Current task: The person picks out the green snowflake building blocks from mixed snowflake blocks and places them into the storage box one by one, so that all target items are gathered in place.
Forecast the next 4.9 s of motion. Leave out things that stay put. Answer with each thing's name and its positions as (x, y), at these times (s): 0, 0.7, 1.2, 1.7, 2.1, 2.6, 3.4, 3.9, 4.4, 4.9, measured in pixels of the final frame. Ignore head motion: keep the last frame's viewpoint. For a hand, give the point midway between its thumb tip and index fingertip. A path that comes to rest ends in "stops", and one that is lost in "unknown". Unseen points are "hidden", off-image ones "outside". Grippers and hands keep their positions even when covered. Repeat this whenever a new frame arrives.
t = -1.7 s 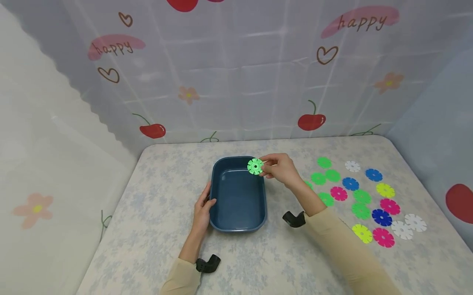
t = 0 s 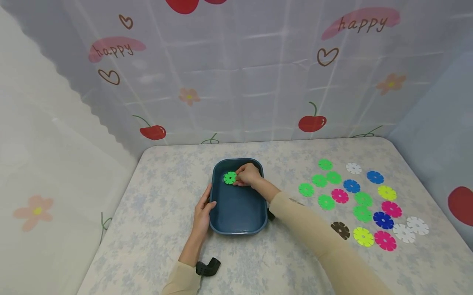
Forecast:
green snowflake block: (326, 202) (326, 202) (326, 202) (326, 202) (326, 202) (326, 202) (328, 202) (326, 202) (326, 202) (319, 191)
right hand: (236, 176) (237, 177) (236, 173) (312, 181) (334, 194) (332, 201) (331, 203) (332, 202) (333, 201) (329, 189)

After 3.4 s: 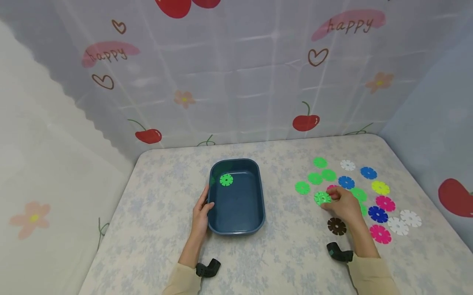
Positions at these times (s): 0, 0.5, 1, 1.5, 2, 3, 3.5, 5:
green snowflake block: (322, 198) (321, 198) (321, 199) (314, 187) (289, 176) (237, 178) (227, 183) (226, 192)
right hand: (326, 200) (327, 199) (328, 198) (324, 186) (298, 173) (244, 176) (234, 181) (233, 191)

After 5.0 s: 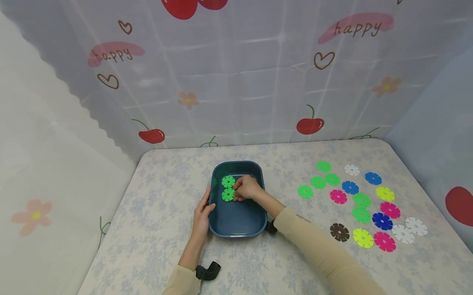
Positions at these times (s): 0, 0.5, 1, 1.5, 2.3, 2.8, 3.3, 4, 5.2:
green snowflake block: (305, 192) (305, 192) (305, 192) (305, 192) (305, 192) (305, 191) (305, 191) (305, 192) (256, 184)
right hand: (235, 193) (235, 192) (249, 183) (308, 177) (310, 188) (309, 191) (310, 191) (312, 188) (264, 181)

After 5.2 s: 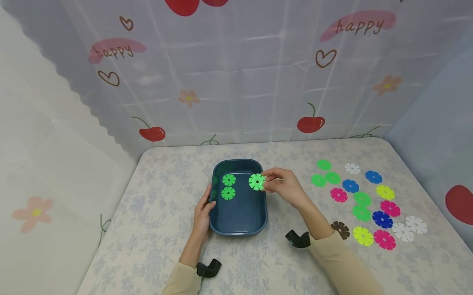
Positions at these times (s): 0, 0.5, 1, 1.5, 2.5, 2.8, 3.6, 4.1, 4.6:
green snowflake block: (257, 182) (234, 194) (229, 202) (229, 206) stops
right hand: (264, 179) (240, 190) (235, 198) (235, 202) (234, 203) (234, 203) (287, 183) (332, 161) (329, 159)

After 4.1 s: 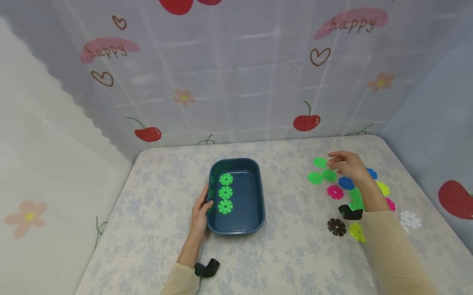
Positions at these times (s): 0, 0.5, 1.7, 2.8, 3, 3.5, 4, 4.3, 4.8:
green snowflake block: (321, 162) (321, 162) (320, 162) (293, 157) (274, 165) (235, 193) (226, 214) (226, 219) (227, 223)
right hand: (328, 159) (325, 157) (324, 161) (299, 156) (281, 163) (242, 191) (232, 211) (232, 216) (232, 218)

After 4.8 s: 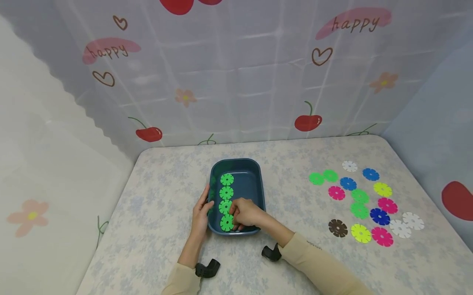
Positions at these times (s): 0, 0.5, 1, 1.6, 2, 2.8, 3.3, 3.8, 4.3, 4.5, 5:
green snowflake block: (330, 175) (330, 175) (330, 175) (330, 175) (330, 175) (330, 175) (330, 175) (331, 175) (333, 174) (333, 169) (300, 159)
right hand: (233, 219) (233, 219) (231, 217) (254, 194) (310, 172) (334, 171) (332, 174) (331, 174) (338, 170) (339, 166) (307, 157)

